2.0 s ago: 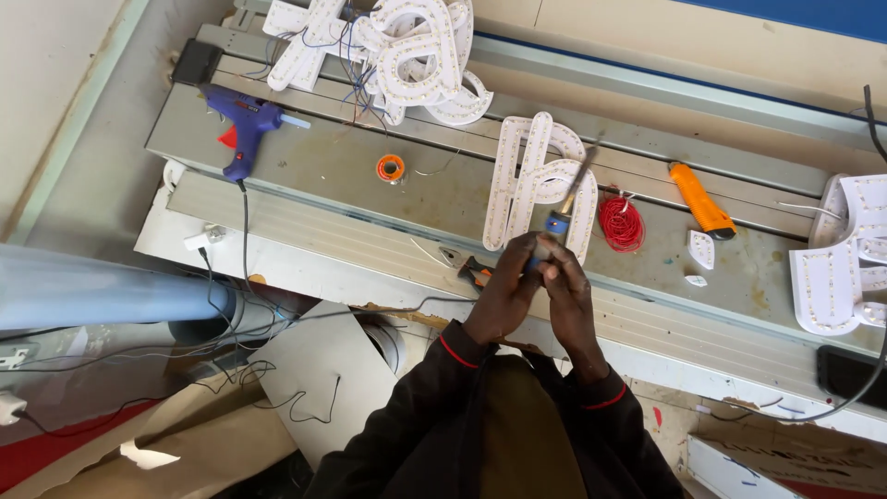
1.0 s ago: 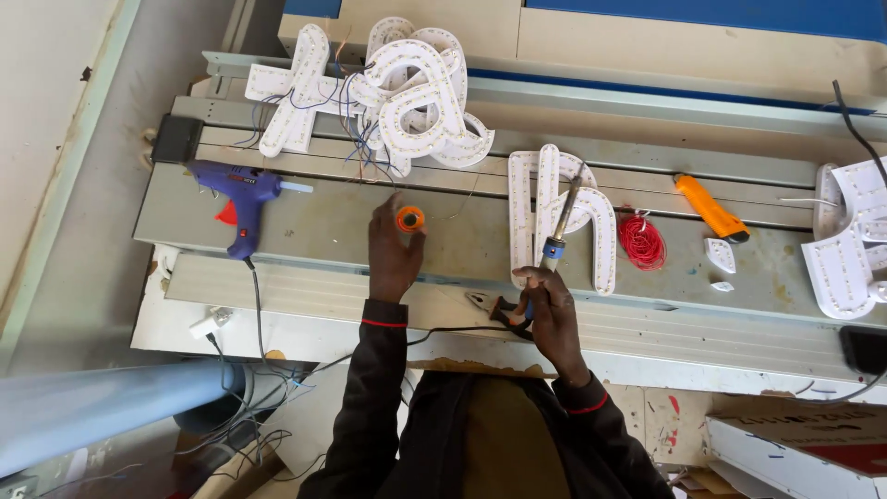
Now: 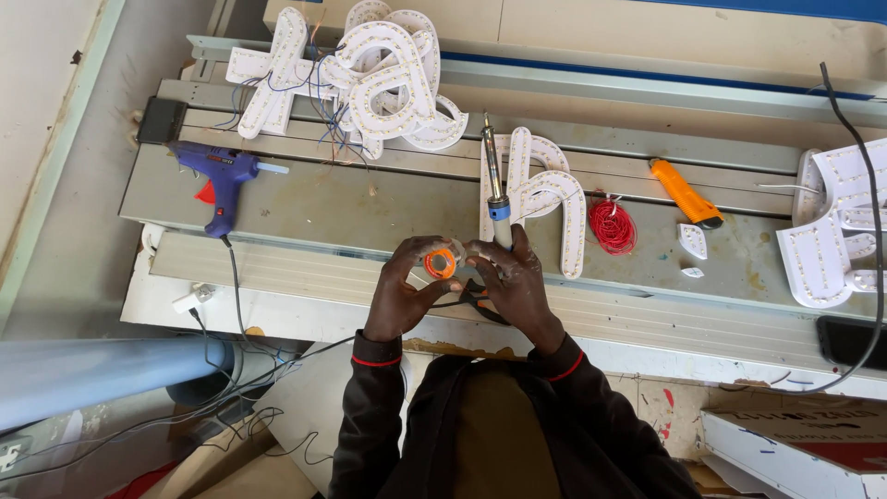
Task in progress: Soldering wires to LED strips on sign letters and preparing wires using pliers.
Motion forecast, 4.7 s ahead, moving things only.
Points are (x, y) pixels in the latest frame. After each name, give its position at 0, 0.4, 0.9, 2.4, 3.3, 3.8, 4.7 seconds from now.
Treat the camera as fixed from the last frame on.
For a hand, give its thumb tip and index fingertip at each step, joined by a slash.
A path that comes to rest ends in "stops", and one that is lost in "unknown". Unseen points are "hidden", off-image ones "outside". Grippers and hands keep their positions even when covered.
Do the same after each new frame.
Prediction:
soldering iron with blue collar: (499, 209) (499, 208) (494, 212) (505, 192) (489, 186) (532, 194) (477, 200)
orange solder spool: (442, 261) (446, 256) (407, 208) (449, 226) (453, 222) (396, 199) (381, 192)
left hand: (462, 284)/(449, 244) (461, 279)/(450, 243) (430, 219)/(401, 195) (452, 230)/(448, 230) (462, 239)/(449, 236) (412, 207)/(389, 187) (416, 214)/(413, 201)
right hand: (474, 258)/(469, 247) (475, 256)/(471, 237) (470, 254)/(466, 257) (464, 230)/(463, 232) (472, 233)/(471, 232) (498, 219)/(498, 232) (451, 230)/(451, 230)

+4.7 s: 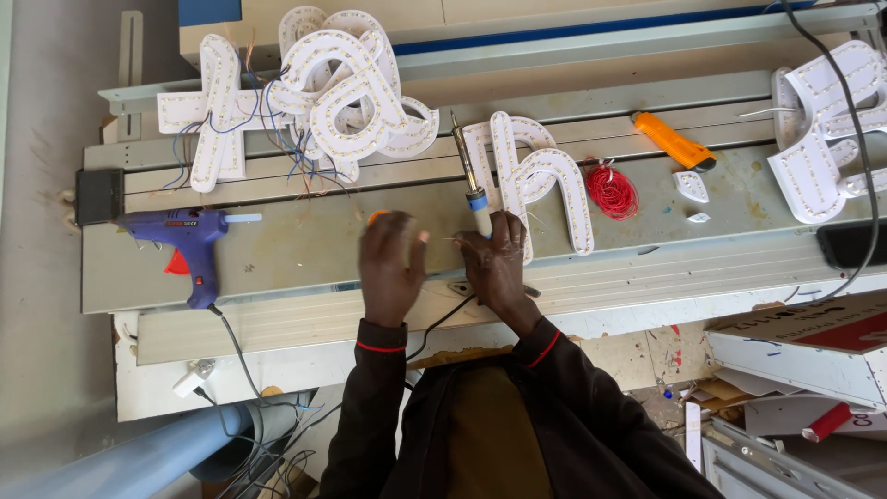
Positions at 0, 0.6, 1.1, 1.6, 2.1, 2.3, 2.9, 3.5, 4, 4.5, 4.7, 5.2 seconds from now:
soldering iron with blue collar: (477, 200) (564, 183) (609, 191) (604, 183) (611, 179) (610, 172) (602, 188) (502, 236) (476, 313) (431, 329) (372, 313) (185, 249)
orange solder spool: (380, 220) (365, 233) stops
left hand: (421, 233)/(415, 220) (426, 234)/(437, 229) (417, 231)/(429, 224) (492, 237)/(499, 223) (518, 241)/(511, 245) (499, 231)/(494, 231) (469, 245)/(463, 234) (458, 306)/(457, 300) (510, 339)/(514, 343) (462, 350)/(467, 351) (401, 340)/(403, 331) (207, 290)/(203, 287)
right hand: (457, 238)/(457, 237) (531, 225)/(532, 226) (568, 230)/(570, 230) (561, 228)/(569, 206) (569, 230)/(578, 193) (570, 219)/(578, 183) (563, 239)/(563, 214) (511, 274)/(511, 241) (506, 347)/(498, 302) (485, 385)/(469, 347) (423, 362)/(405, 343) (280, 291)/(266, 279)

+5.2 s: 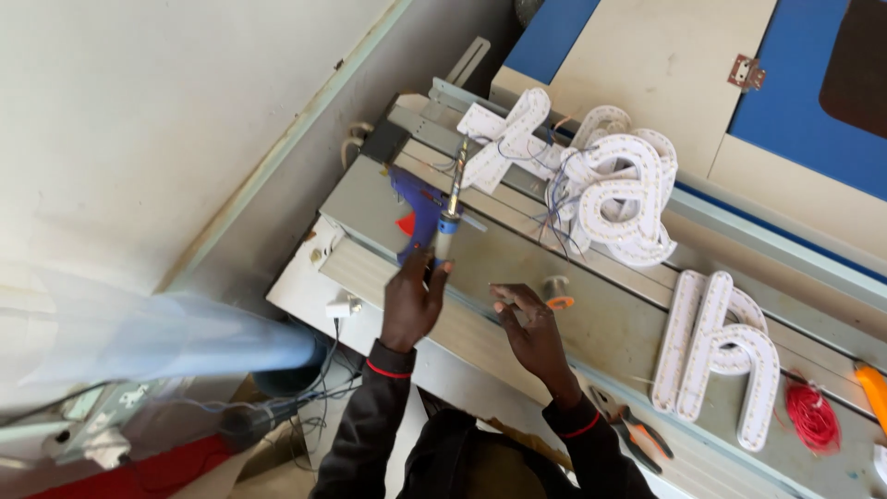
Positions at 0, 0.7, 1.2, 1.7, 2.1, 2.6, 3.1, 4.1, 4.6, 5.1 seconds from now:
soldering iron with blue collar: (448, 223) (438, 121) (430, 118) (437, 127) (439, 128) (437, 120) (431, 127) stops
left hand: (446, 263)/(437, 258) (426, 137)/(418, 143) (424, 139)/(413, 146) (420, 141)/(407, 141) (419, 146)/(411, 146) (428, 135)/(401, 125) (421, 173)/(472, 166) (740, 447)/(743, 447) outside outside
right hand: (498, 302)/(489, 285) (432, 167)/(445, 145) (434, 176)/(448, 154) (457, 220)/(460, 192) (484, 261)/(491, 236) (467, 251)/(473, 230) (478, 252)/(471, 217) outside/(753, 476) outside outside

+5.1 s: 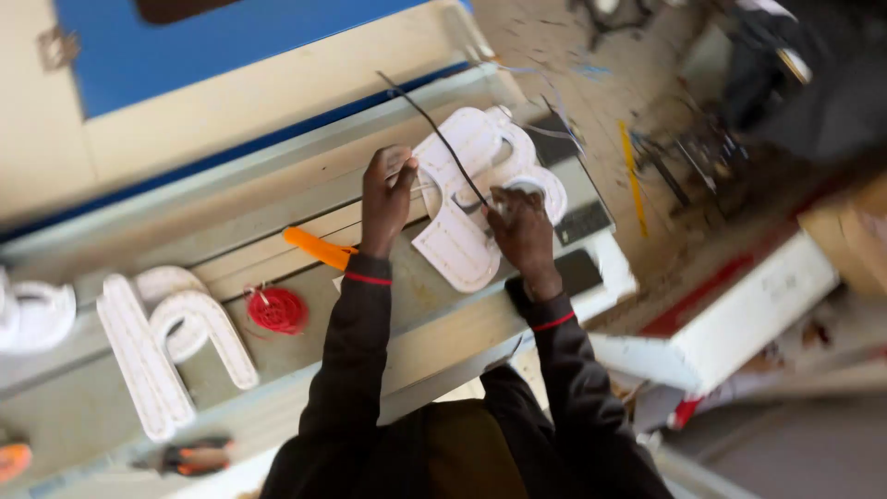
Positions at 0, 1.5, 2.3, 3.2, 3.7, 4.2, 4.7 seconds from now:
thick black cable: (471, 183) (411, 419) hidden hidden hidden hidden hidden
long thin blue wire: hidden (447, 317) (369, 468) (380, 425) (366, 458) outside outside
left hand: (414, 158)/(407, 147) (312, 381)/(330, 369) outside/(290, 498) outside (347, 494)/(351, 461) outside outside
right hand: (489, 210)/(492, 192) (590, 233)/(580, 229) (463, 414)/(460, 400) (498, 300)/(481, 312) (373, 424)/(370, 445) outside outside

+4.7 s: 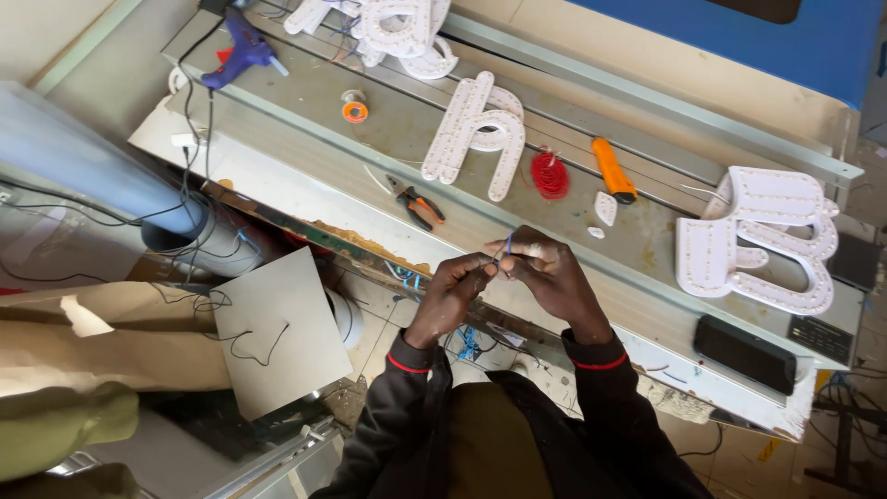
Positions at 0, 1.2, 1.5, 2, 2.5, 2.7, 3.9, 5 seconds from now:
orange and black pliers: (414, 202) (414, 202) (414, 202) (408, 201) (487, 233) (527, 237) (547, 215) (585, 207)
long thin blue wire: (502, 252) (512, 213) (444, 198) (375, 186) (454, 184) (510, 206) (517, 218) (511, 228)
left hand: (496, 257)/(510, 277) (467, 233)/(483, 233) (413, 220)/(426, 219) (367, 195)/(378, 196) (449, 189)/(466, 178) (514, 204)/(530, 191) (541, 201)/(556, 176) (535, 198)/(537, 198)
right hand: (502, 260)/(489, 246) (566, 181)/(560, 175) (498, 159)/(492, 155) (405, 214)/(410, 191) (489, 238)/(478, 227) (522, 252)/(517, 232) (535, 232)/(542, 201) (615, 218)/(592, 185)

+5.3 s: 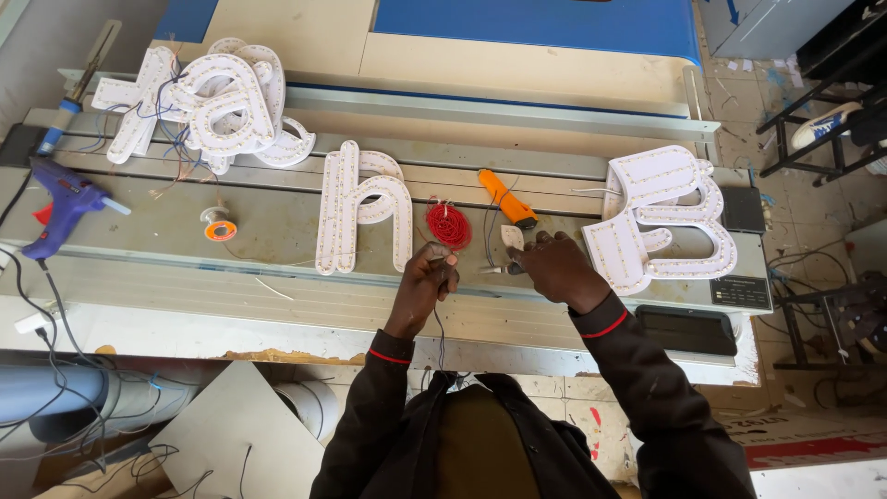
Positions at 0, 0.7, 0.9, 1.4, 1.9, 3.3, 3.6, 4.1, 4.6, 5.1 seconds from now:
orange and black pliers: (513, 269) (547, 286) (559, 289) (559, 288) (509, 296) (478, 291) (481, 288) (474, 291) (472, 284) (481, 248)
long thin blue wire: (438, 305) (496, 270) (505, 267) (463, 314) (451, 339) (438, 336) (438, 338) (435, 339) (435, 329) (432, 322)
left hand: (452, 260)/(454, 259) (503, 259)/(503, 260) (506, 260)/(505, 261) (489, 276)/(492, 272) (476, 313)/(478, 316) (461, 279)/(458, 247) (463, 284)/(460, 261) (456, 279)/(464, 281) (457, 274)/(460, 281) (451, 269)/(457, 272)
right hand: (543, 267)/(513, 253) (566, 296)/(547, 272) (573, 302)/(555, 275) (532, 305)/(538, 289) (482, 309)/(483, 285) (473, 303)/(468, 276) (472, 302)/(470, 274) (465, 306)/(468, 270) (459, 299)/(462, 259) (495, 256)/(482, 230)

